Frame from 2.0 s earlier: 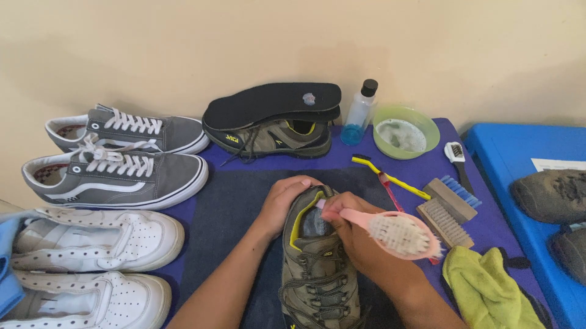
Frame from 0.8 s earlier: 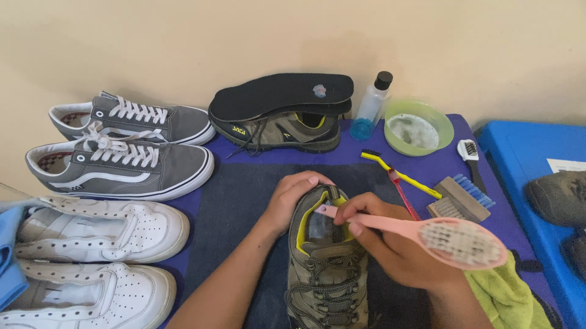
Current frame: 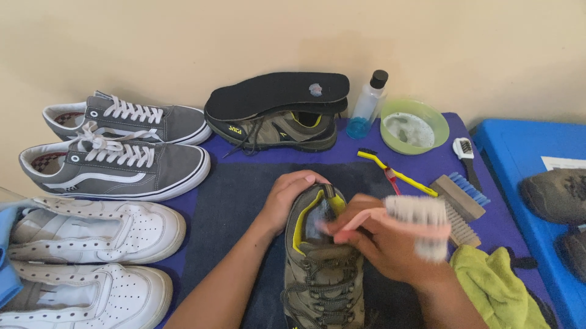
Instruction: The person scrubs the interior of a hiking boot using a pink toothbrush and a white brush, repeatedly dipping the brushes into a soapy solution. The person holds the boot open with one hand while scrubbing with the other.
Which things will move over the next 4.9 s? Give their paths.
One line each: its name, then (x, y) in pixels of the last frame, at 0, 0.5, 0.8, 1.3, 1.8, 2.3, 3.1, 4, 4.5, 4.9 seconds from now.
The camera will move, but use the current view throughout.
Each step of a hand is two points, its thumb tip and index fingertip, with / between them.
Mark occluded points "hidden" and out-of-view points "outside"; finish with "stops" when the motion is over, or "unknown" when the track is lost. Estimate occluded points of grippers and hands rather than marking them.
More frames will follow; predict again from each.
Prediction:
pink double-ended shoe brush: (386, 219) (383, 230) (378, 219) (377, 233) (384, 211) (372, 185) (382, 189) (398, 188) (395, 195) (410, 209)
right hand: (337, 229)/(333, 230) (337, 221)/(337, 221) (337, 224)/(334, 222) (336, 222)/(338, 222) (336, 223)/(336, 223) (343, 219)/(333, 222) (340, 221)/(339, 228) (343, 218)/(339, 222) (345, 224)/(343, 229) (342, 219)/(337, 221)

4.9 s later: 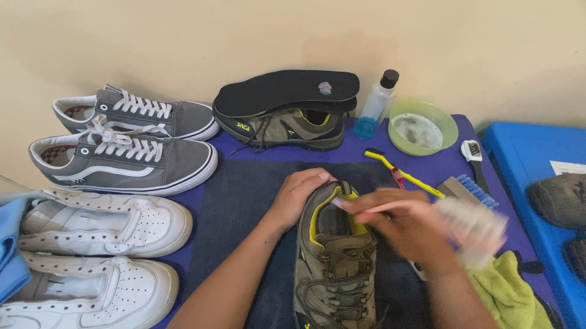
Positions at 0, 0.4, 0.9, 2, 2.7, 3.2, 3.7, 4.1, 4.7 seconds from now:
pink double-ended shoe brush: (421, 210) (482, 168) (495, 153) (469, 152) (509, 162) (514, 163) (400, 222) (403, 189) (392, 185)
right hand: (352, 218)/(346, 220) (462, 170)/(436, 177) (460, 142)/(457, 147) (435, 144)/(441, 148) (486, 140)/(473, 139) (500, 154)/(476, 162) (351, 213)/(340, 211) (355, 217)/(356, 223) (357, 220)/(350, 225)

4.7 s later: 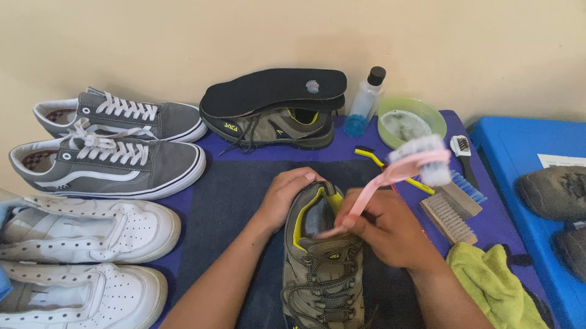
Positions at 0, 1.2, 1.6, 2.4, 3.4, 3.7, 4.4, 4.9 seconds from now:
pink double-ended shoe brush: (377, 183) (390, 184) (377, 186) (384, 191) (382, 187) (434, 170) (378, 186) (382, 187)
right hand: (343, 219)/(337, 225) (339, 217)/(339, 221) (342, 220)/(337, 228) (334, 221)/(334, 226) (347, 220)/(337, 228) (389, 193)/(373, 205) (340, 222)/(334, 228) (342, 223)/(334, 228)

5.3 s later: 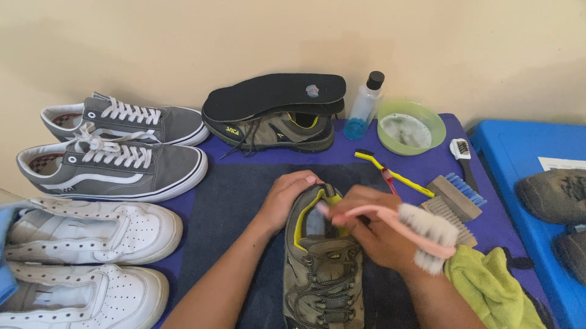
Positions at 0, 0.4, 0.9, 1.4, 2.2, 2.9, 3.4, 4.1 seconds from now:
pink double-ended shoe brush: (389, 217) (392, 205) (394, 201) (392, 205) (460, 159) (451, 158) (413, 168) (409, 164)
left hand: (313, 179)/(324, 190) (314, 177)/(326, 187) (313, 179)/(325, 190) (313, 179)/(324, 190) (315, 178)/(327, 187) (314, 179)/(329, 186) (313, 179)/(329, 185) (321, 203)/(328, 200)
right hand: (336, 219)/(338, 222) (336, 213)/(330, 221) (341, 215)/(332, 218) (339, 213)/(336, 215) (444, 161)/(417, 179) (453, 147)/(425, 156) (398, 155)/(390, 174) (396, 171)/(392, 177)

